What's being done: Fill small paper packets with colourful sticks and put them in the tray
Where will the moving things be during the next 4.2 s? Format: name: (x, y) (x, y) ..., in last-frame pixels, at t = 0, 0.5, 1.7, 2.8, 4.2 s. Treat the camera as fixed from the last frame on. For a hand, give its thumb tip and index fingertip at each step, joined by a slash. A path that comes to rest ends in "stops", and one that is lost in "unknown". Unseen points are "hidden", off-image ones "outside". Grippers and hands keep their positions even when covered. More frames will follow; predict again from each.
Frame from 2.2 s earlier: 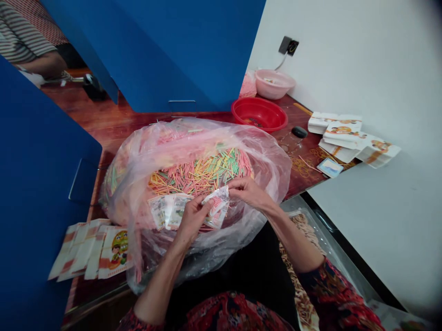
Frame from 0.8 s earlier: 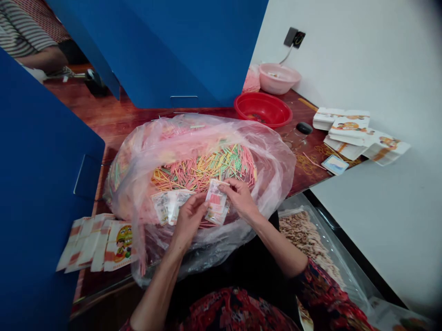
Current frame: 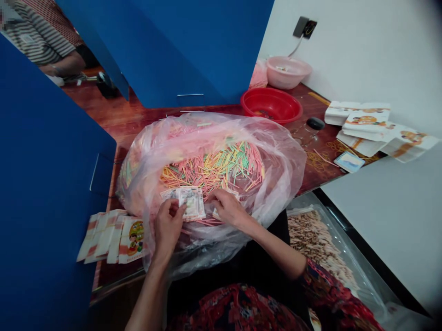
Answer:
small printed white packet: (222, 207) (236, 197) stops
small printed white packet: hidden (178, 193) (214, 201) (209, 191) (205, 183)
left hand: (184, 204)/(180, 205) (179, 203)/(181, 198) (213, 193)/(211, 201) (207, 186)/(207, 190) (205, 178)/(207, 178)
right hand: (214, 202)/(208, 202) (186, 197)/(187, 190) (215, 186)/(225, 194) unknown

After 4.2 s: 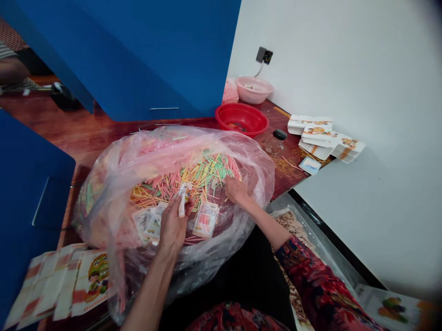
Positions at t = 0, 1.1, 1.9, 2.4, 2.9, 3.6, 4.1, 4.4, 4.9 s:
small printed white packet: (183, 200) (186, 190) (205, 214) (204, 214) (196, 205) (202, 219) (206, 222) stops
small printed white packet: hidden hidden hidden hidden hidden hidden (156, 218) (178, 222) (192, 214)
small bunch of colourful sticks: hidden (220, 188) (218, 185) (207, 193) hidden hidden hidden hidden hidden
left hand: (182, 195)/(185, 194) (186, 186)/(189, 185) (202, 208)/(202, 206) (200, 207)/(202, 204) (194, 203)/(193, 198) (159, 219)/(155, 211) (157, 217)/(156, 215) (177, 216)/(176, 218) (188, 208)/(188, 213)
right hand: (228, 185)/(225, 184) (215, 180)/(218, 184) (219, 172)/(220, 173) (207, 186)/(204, 190) (202, 195)/(205, 196) (206, 203)/(203, 204) (186, 207)/(183, 201) (180, 210)/(189, 215) (200, 194)/(204, 203)

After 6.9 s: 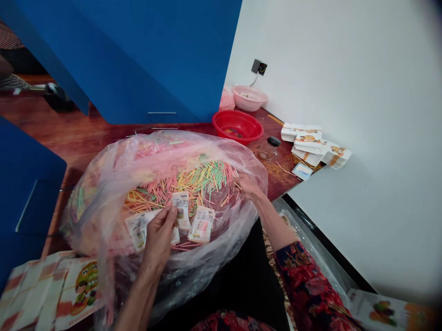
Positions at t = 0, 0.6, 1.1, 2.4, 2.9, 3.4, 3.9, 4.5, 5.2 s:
small printed white packet: (181, 210) (206, 173) (194, 177) (185, 192) (186, 197) (200, 217) (202, 219) (195, 208) (200, 224)
small bunch of colourful sticks: (237, 185) (216, 197) (222, 185) (233, 184) (218, 190) (215, 190) (205, 197) (197, 212) hidden
left hand: (178, 208)/(179, 211) (205, 171)/(207, 177) (192, 177)/(194, 175) (180, 193)/(183, 192) (183, 193)/(183, 199) (197, 210)/(194, 207) (197, 211)/(197, 210) (192, 206)/(188, 203) (156, 225)/(153, 223)
right hand: (233, 183)/(233, 185) (205, 193)/(211, 194) (216, 181)/(219, 183) (229, 174)/(231, 179) (215, 190)/(214, 185) (217, 177)/(217, 177) (206, 187)/(203, 191) (199, 198)/(202, 202) (204, 208)/(200, 209)

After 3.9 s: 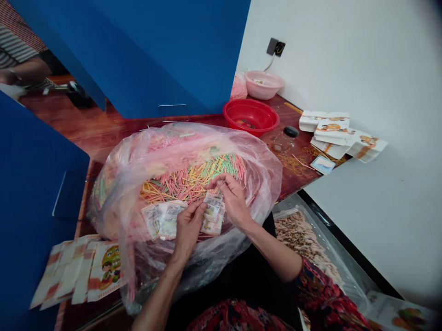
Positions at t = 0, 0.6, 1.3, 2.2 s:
small printed white packet: (213, 211) (206, 201) (211, 216) (214, 221)
small printed white packet: hidden hidden (156, 214) (201, 207)
small bunch of colourful sticks: (216, 190) (208, 205) hidden hidden
left hand: (208, 204)/(208, 202) (203, 199)/(200, 196) (170, 215)/(167, 213) (199, 200)/(198, 205)
right hand: (217, 180)/(215, 184) (210, 191)/(213, 195) (215, 201)/(211, 201) (203, 192)/(211, 199)

